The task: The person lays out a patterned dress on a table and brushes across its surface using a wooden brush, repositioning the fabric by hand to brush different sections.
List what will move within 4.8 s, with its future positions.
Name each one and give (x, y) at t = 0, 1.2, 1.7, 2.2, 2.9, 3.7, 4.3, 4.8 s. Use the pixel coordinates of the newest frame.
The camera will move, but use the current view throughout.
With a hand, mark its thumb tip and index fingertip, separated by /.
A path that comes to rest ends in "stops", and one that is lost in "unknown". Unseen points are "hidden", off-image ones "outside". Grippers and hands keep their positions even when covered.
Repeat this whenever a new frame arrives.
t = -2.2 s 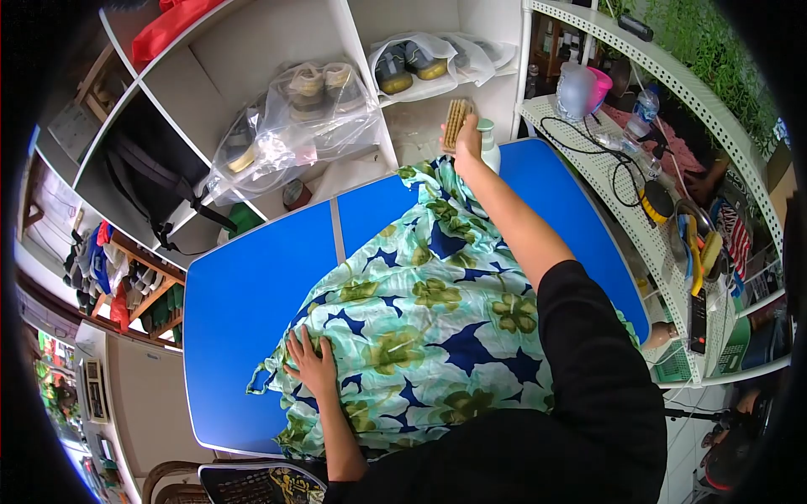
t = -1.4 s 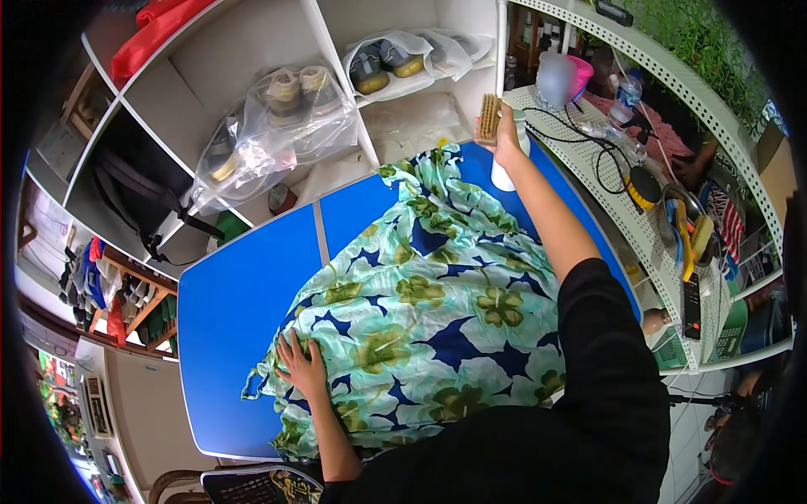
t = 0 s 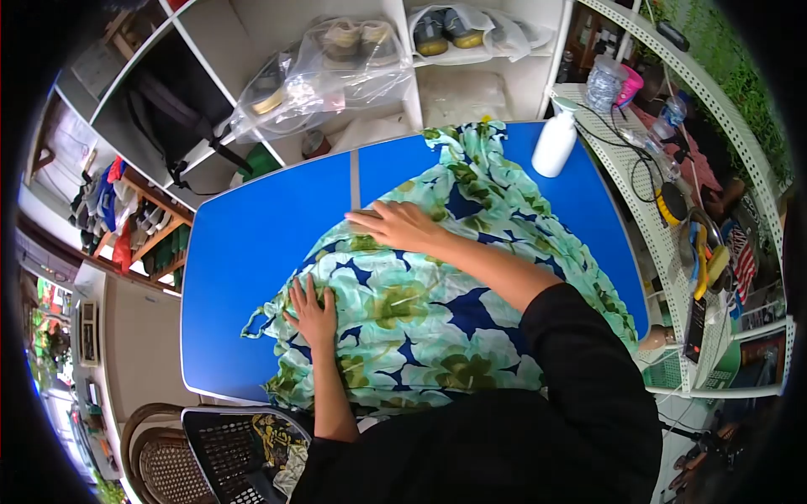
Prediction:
green and navy floral dress: (441, 302) (454, 279) (448, 289) (415, 312) (448, 290) (432, 281) (444, 284) (451, 293)
wooden scrub brush: (369, 218) (615, 242) (612, 234) (468, 191) (472, 140) (456, 123) (472, 199) (434, 250)
left hand: (327, 291)/(308, 276) (316, 293)/(295, 284) (346, 312)/(323, 295) (339, 322)/(325, 315) (309, 330)/(307, 328) (277, 356)/(279, 344) (277, 357)/(279, 343) (314, 324)/(316, 321)
right hand: (377, 214)/(371, 199) (610, 247)/(619, 228) (605, 241)/(611, 221) (456, 197)/(455, 178) (473, 152)/(467, 131) (448, 130)/(446, 117) (486, 204)/(479, 179) (446, 259)/(439, 240)

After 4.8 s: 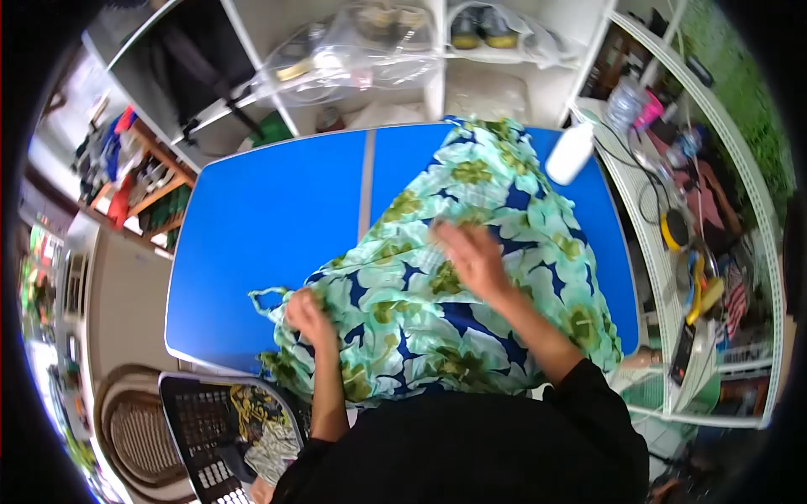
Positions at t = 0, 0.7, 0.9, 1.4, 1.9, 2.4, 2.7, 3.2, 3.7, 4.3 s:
green and navy floral dress: (454, 283) (412, 311) (412, 310) (443, 283) (461, 298) (465, 295) (467, 279) (461, 288) (457, 283) (475, 280)
wooden scrub brush: (446, 237) (345, 254) (370, 234) (432, 307) (536, 323) (574, 217) (537, 269) (553, 317) (559, 207) (637, 307)
left hand: (311, 298)/(313, 295) (366, 352)/(363, 342) (364, 351)/(362, 343) (352, 341)/(350, 333) (389, 330)/(379, 308) (410, 292)/(403, 268) (416, 321)/(410, 291) (406, 312)/(407, 291) (399, 278)/(398, 260) (390, 282)/(393, 278)
right hand: (457, 248)/(453, 228) (362, 256)/(344, 246) (385, 240)/(377, 220) (456, 303)/(442, 292) (551, 329)/(553, 309) (570, 234)/(577, 217) (541, 290)/(542, 270) (556, 335)/(558, 315) (565, 210)/(572, 195) (630, 311)/(642, 298)

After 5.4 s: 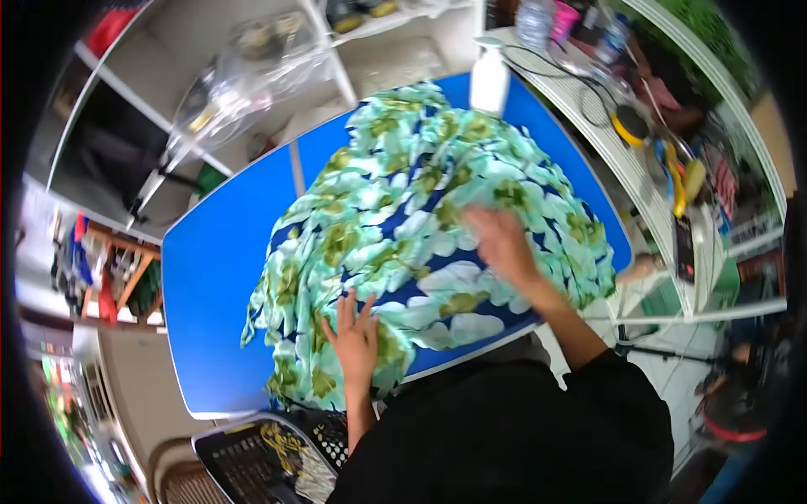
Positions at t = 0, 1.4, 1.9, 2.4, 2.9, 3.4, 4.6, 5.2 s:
green and navy floral dress: (416, 239) (391, 241) (389, 246) (395, 271) (413, 269) (391, 278) (432, 469) (357, 279)
wooden scrub brush: (477, 220) (413, 141) (522, 251) (437, 105) (545, 131) (573, 167) stops
left hand: (376, 319)/(372, 298) (354, 305)/(311, 285) (358, 304)/(321, 286) (287, 350)/(295, 335) (287, 351)/(293, 335) (314, 327)/(302, 318) (153, 467)/(108, 440) (278, 289)/(256, 270)
right hand: (485, 243)/(481, 219) (425, 154)/(412, 140) (524, 239)/(512, 224) (431, 117)/(422, 103) (547, 133)/(548, 121) (582, 166)/(584, 157) (689, 372)/(675, 367) (480, 250)/(472, 210)

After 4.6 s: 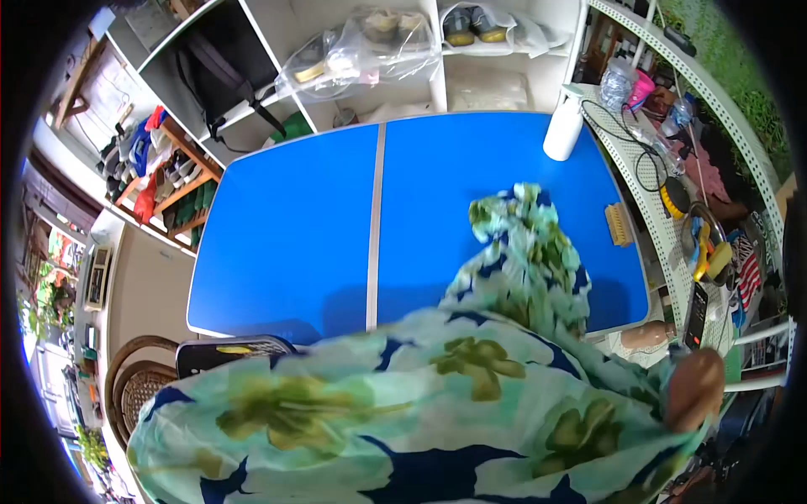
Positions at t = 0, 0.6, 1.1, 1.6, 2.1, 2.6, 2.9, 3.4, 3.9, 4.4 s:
green and navy floral dress: (441, 391) (417, 235) (417, 254) (424, 253) (418, 256) (432, 268) (439, 274) (444, 268) (449, 252) (441, 255)
wooden scrub brush: (618, 224) (618, 224) (618, 224) (618, 224) (618, 224) (618, 224) (618, 224) (578, 189) (575, 160) (552, 103)
left hand: (180, 270)/(144, 232) (342, 224)/(328, 204) (348, 290)/(333, 281) (330, 219)/(328, 209) (322, 229)/(311, 224) (360, 244)/(348, 230) (353, 250)/(335, 231) (392, 261)/(381, 232) stops
right hand: (676, 421)/(663, 412) (525, 244)/(527, 210) (581, 328)/(581, 321) (632, 121)/(623, 112) (538, 214)/(550, 186) (556, 249)/(559, 230) (590, 233)/(594, 227) (563, 191)/(576, 182) (568, 151)/(572, 157) (565, 87)/(546, 92)

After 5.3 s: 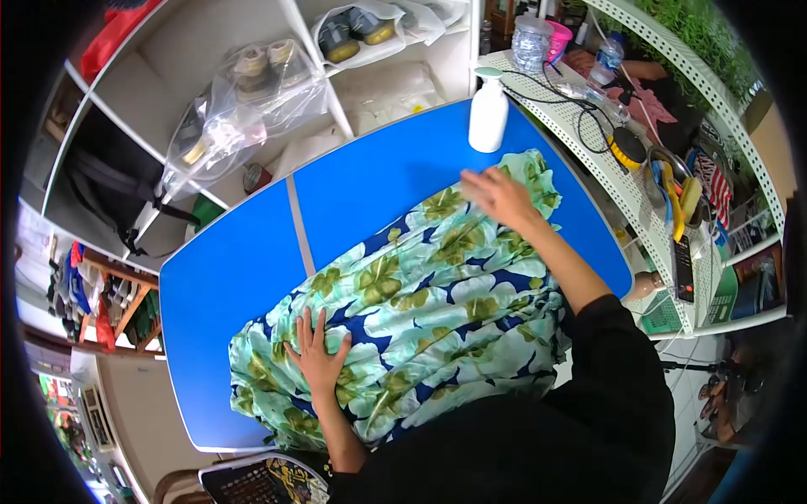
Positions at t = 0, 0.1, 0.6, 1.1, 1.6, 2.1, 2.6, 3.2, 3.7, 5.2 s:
green and navy floral dress: (403, 315) (403, 314) (401, 318) (409, 317) (407, 315) (408, 323) (382, 344) (369, 338) (362, 346) (429, 316)
wooden scrub brush: (479, 186) (504, 160) (474, 172) (557, 178) (494, 169) (506, 174) (530, 198) (310, 248) (273, 308) (538, 281)
left hand: (349, 338)/(323, 312) (349, 338)/(324, 312) (349, 343)/(322, 318) (347, 340)/(323, 318) (330, 300)/(324, 295) (326, 303)/(323, 300) (297, 312)/(291, 306) (280, 327)/(272, 317) (274, 327)/(265, 326) (359, 336)/(336, 311)
right hand: (485, 190)/(474, 170) (498, 169)/(492, 151) (468, 182)/(465, 168) (545, 183)/(547, 162) (497, 179)/(488, 158) (508, 190)/(501, 168) (532, 203)/(524, 179) (321, 259)/(300, 241) (297, 305)/(277, 291) (543, 284)/(552, 259)

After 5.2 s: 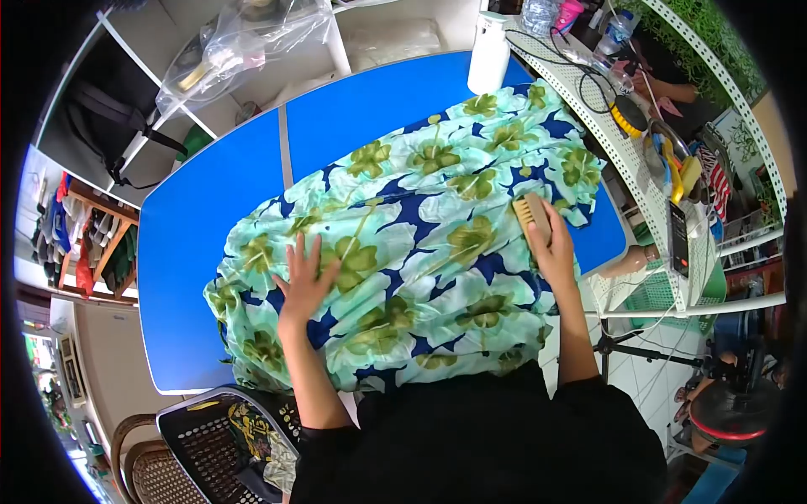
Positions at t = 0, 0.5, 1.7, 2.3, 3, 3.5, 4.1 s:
green and navy floral dress: (410, 246) (384, 265) (365, 282) (425, 243) (426, 249) (421, 248) (402, 258)
wooden scrub brush: (531, 217) (508, 140) (335, 169) (527, 195) (494, 193) (524, 193) (536, 193)
left hand: (331, 259)/(311, 232) (316, 292)/(300, 274) (305, 306)/(299, 298) (286, 303)/(282, 297) (298, 300)/(284, 283) (299, 296)/(288, 282) (290, 299)/(279, 284)
right hand: (536, 221)/(546, 198) (507, 155)/(511, 128) (343, 192)/(324, 169) (546, 209)/(542, 181) (516, 202)/(500, 178) (549, 194)/(545, 170) (542, 202)/(547, 179)

